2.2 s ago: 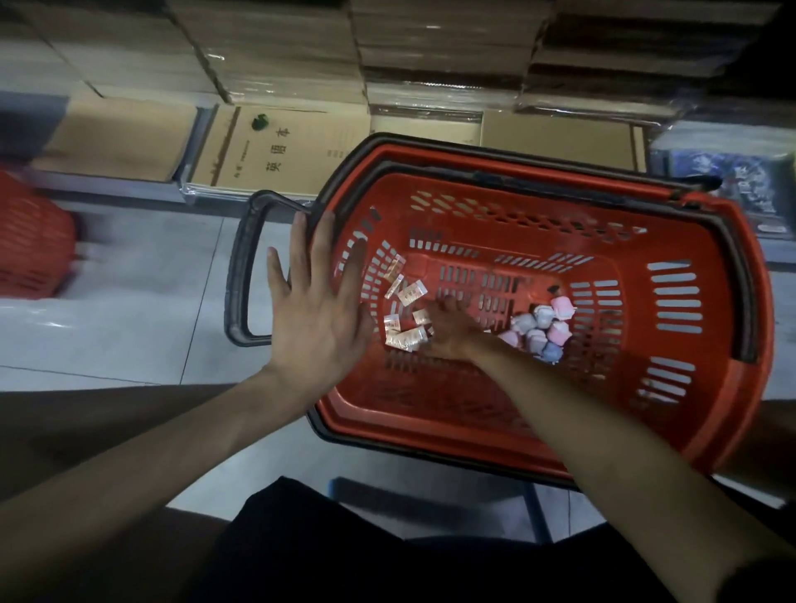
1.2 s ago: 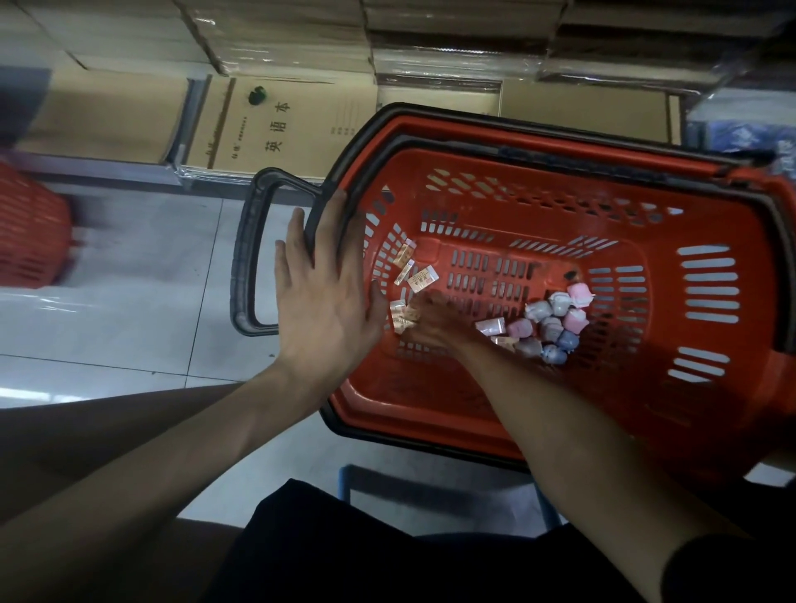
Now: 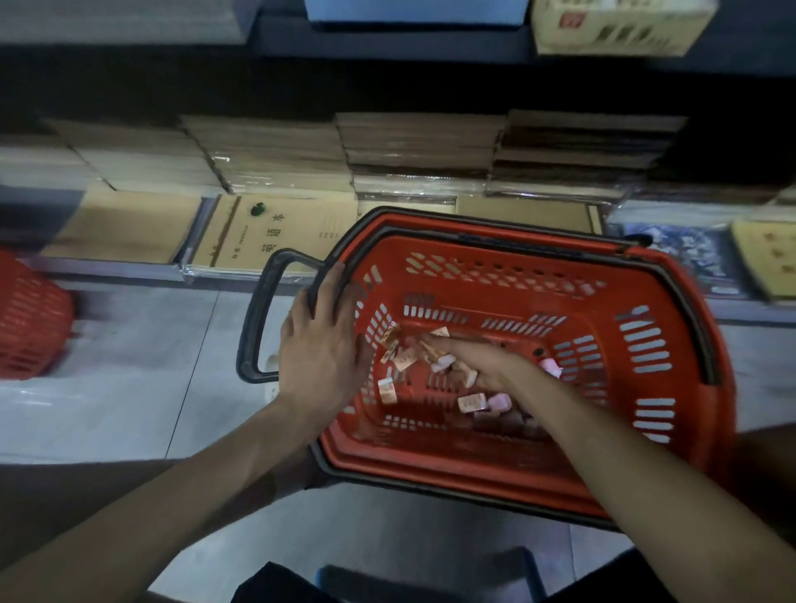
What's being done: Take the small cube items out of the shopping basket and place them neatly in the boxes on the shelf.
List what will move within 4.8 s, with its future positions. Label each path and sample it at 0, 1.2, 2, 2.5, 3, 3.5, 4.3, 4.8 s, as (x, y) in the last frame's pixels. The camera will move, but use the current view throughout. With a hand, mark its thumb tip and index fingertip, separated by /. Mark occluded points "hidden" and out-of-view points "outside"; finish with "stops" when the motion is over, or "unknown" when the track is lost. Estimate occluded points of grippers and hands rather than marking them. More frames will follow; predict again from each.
handful of yellow-sleeved erasers: (444, 357) (581, 142) (522, 166) (530, 168) (544, 14) (555, 14) outside outside
yellow-sleeved eraser: hidden hidden (533, 119) (657, 38) outside outside hidden hidden
left hand: (364, 340)/(352, 286) (493, 162)/(524, 192) (512, 121)/(565, 124) (534, 113)/(569, 125) (615, 43)/(596, 28) (589, 44)/outside (596, 22)/outside (613, 66)/outside
right hand: (420, 331)/(418, 346) (564, 119)/(550, 134) (513, 123)/(515, 121) (661, 21)/(605, 30) outside outside (670, 1)/(677, 27) outside

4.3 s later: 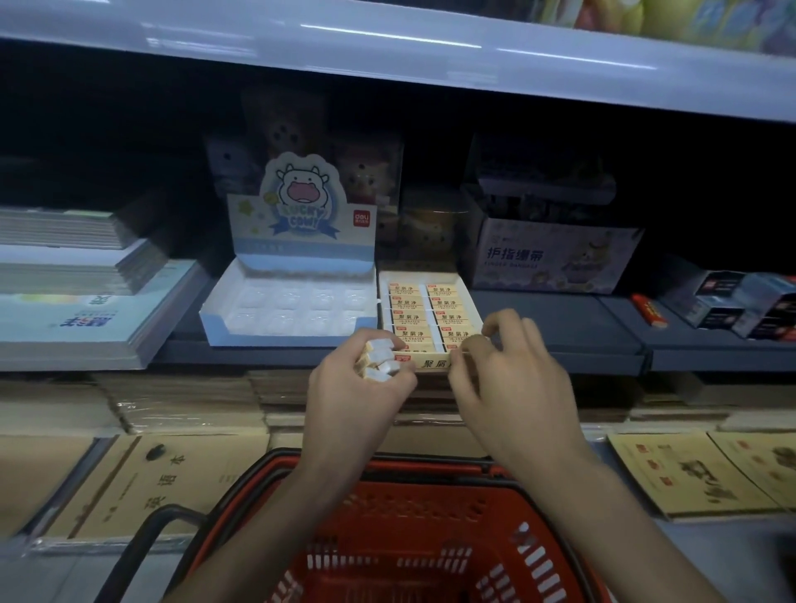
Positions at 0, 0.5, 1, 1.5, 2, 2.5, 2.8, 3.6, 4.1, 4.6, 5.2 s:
handful of yellow-sleeved erasers: (379, 361) (389, 376) (405, 414) (385, 404) (331, 366) (387, 370) (390, 377) (384, 393) (387, 390) (374, 381) (349, 369)
yellow-sleeved eraser: hidden hidden hidden (411, 392) (452, 376) (442, 304) (423, 301) (397, 302) (398, 295) stops
left hand: (414, 364)/(405, 350) (421, 408)/(427, 368) (431, 455)/(463, 372) (428, 412)/(440, 388) (363, 367)/(367, 369) (400, 373)/(403, 348) (400, 381)/(405, 364) (394, 399)/(399, 386) (397, 397)/(399, 386) (388, 382)/(391, 365) (386, 371)/(367, 331)
right hand: (458, 353)/(474, 358) (423, 353)/(411, 365) (423, 394)/(409, 400) (430, 384)/(412, 387) (479, 370)/(460, 368) (465, 296)/(456, 280) (427, 308)/(430, 287) (402, 305)/(414, 302) (407, 303)/(412, 297) (413, 299)/(406, 296) (372, 347)/(378, 349)

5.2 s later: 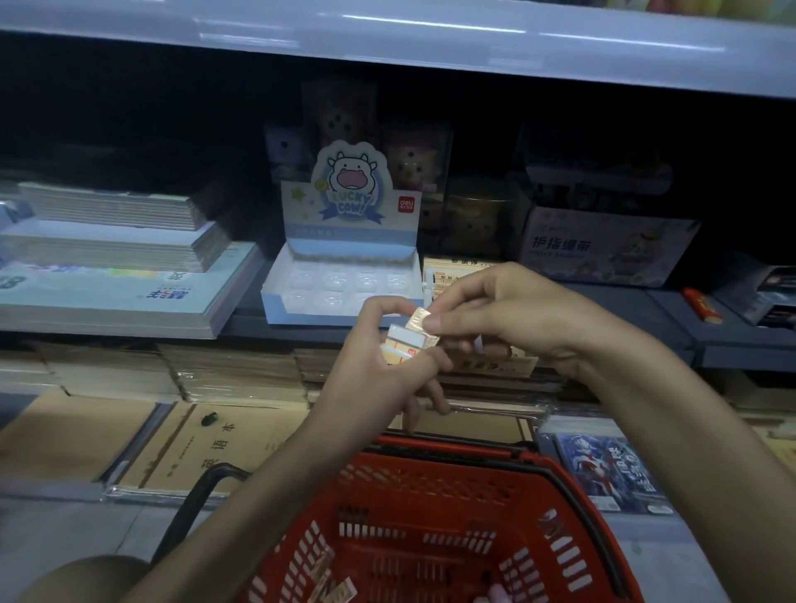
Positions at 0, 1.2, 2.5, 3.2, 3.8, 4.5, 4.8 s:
handful of yellow-sleeved erasers: (403, 346) (415, 358) (403, 343) hidden hidden hidden hidden
yellow-sleeved eraser: (423, 326) (488, 277) hidden hidden hidden hidden hidden
yellow-sleeved eraser: hidden hidden (412, 331) (456, 275) (465, 272) (449, 297) (445, 294)
left hand: (438, 350)/(420, 311) (452, 352)/(448, 359) (445, 348)/(421, 283) (425, 334)/(442, 330) (448, 362)/(455, 338) (449, 358)/(455, 344) (448, 357)/(450, 343)
right hand: (426, 327)/(430, 329) (504, 282)/(501, 264) (399, 311)/(415, 326) (472, 262)/(468, 251) (467, 265)/(450, 261) (454, 306)/(451, 288) (452, 300)/(456, 286)

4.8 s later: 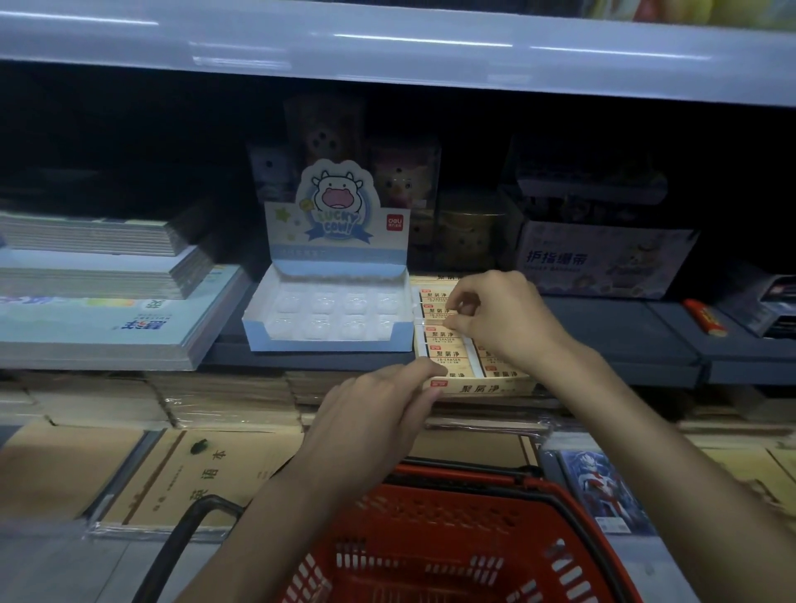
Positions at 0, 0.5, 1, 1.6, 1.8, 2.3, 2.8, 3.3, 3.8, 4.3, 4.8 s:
yellow-sleeved eraser: hidden hidden hidden hidden hidden (370, 376) (481, 325) (489, 301) (486, 310) stops
left hand: (441, 385)/(443, 368) (442, 384)/(446, 365) (428, 374)/(434, 364) (434, 365)/(440, 350) (416, 338)/(420, 318) (358, 311)/(376, 291) (382, 315)/(403, 287) (440, 390)/(449, 348) (423, 376)/(441, 357) (418, 376)/(440, 359) (423, 374)/(439, 352)
right hand: (445, 321)/(449, 305) (437, 316)/(462, 314) (499, 301)/(484, 304) (475, 301)/(467, 299) (499, 296)/(490, 293) (385, 374)/(404, 396) (465, 323)/(470, 299) (496, 300)/(492, 282) (494, 317)/(481, 293) (477, 315)/(478, 294) (466, 314)/(481, 297)

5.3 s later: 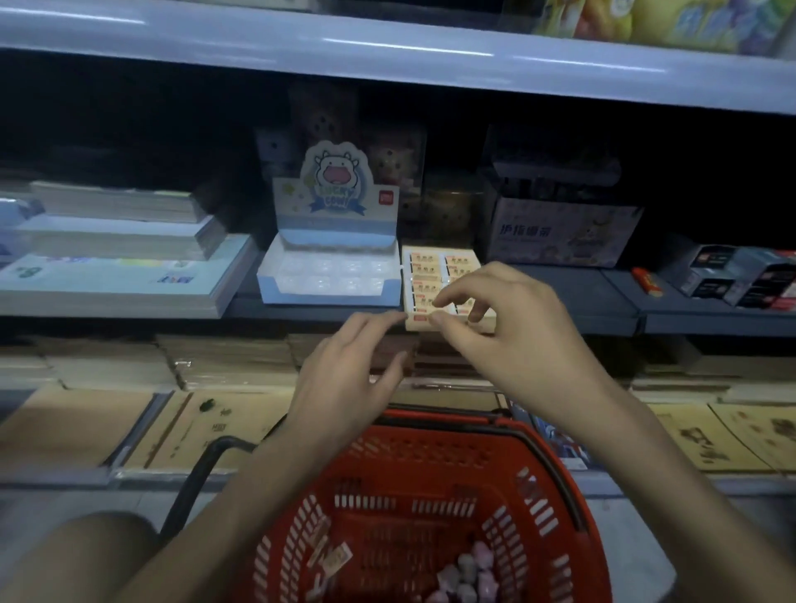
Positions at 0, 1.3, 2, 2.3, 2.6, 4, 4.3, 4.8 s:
handful of yellow-sleeved erasers: (327, 557) (327, 557) (319, 582) (319, 598) outside (319, 560) (324, 548) (379, 521)
left hand: (403, 351)/(405, 307) (285, 577)/(285, 514) (287, 552)/(283, 504) (291, 546)/(286, 503) (287, 551)/(283, 514) (297, 540)/(294, 508) (296, 533)/(294, 500) (297, 515)/(296, 483)
right hand: (435, 314)/(433, 308) outside (345, 571)/(315, 537) outside/(332, 590) outside/(320, 579) (296, 567)/(293, 562) (296, 547)/(298, 543) (357, 537)/(360, 521)

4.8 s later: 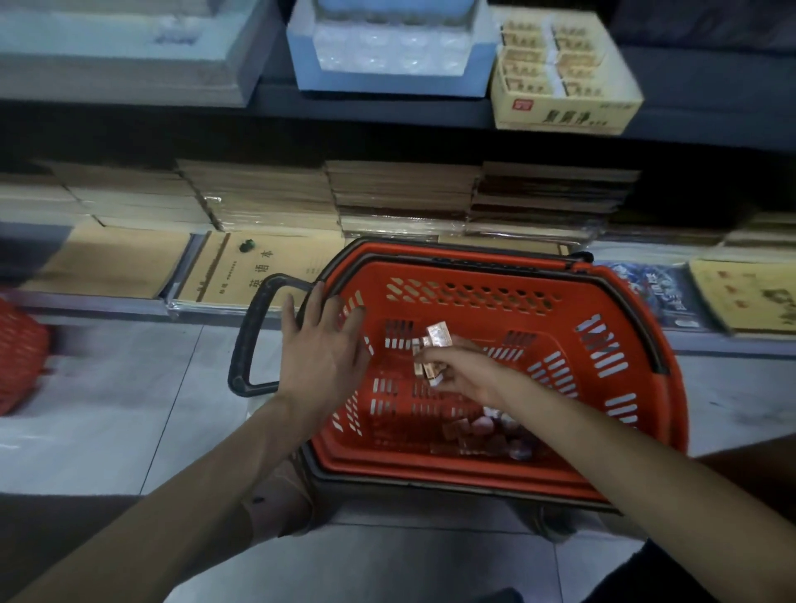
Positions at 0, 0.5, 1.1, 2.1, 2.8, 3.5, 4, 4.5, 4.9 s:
handful of yellow-sleeved erasers: (433, 354) (459, 316) (441, 343) (382, 437) (380, 438) (379, 419) (374, 416) (372, 410) (371, 407)
a few yellow-sleeved erasers: (458, 430) (458, 430) (458, 430) (458, 430) (452, 459) (447, 440) (440, 433) (446, 459) (447, 469)
red shopping basket: (485, 373) (485, 373) (485, 373) (485, 373) (485, 373) (485, 373) (485, 373) (491, 406) (495, 414)
left hand: (356, 342)/(353, 313) (442, 283)/(487, 317) (456, 315)/(467, 312) (387, 424)/(406, 420) (383, 415)/(401, 415) (384, 399)/(399, 396) (380, 398)/(394, 394) (379, 390)/(393, 386) (377, 386)/(392, 384)
right hand: (415, 365)/(417, 351) (441, 352)/(442, 316) (452, 327)/(442, 311) (467, 444)/(467, 444) (469, 455)/(467, 448) (439, 454)/(433, 425) (427, 452)/(432, 422) (417, 448)/(415, 445) (422, 457)/(416, 451)

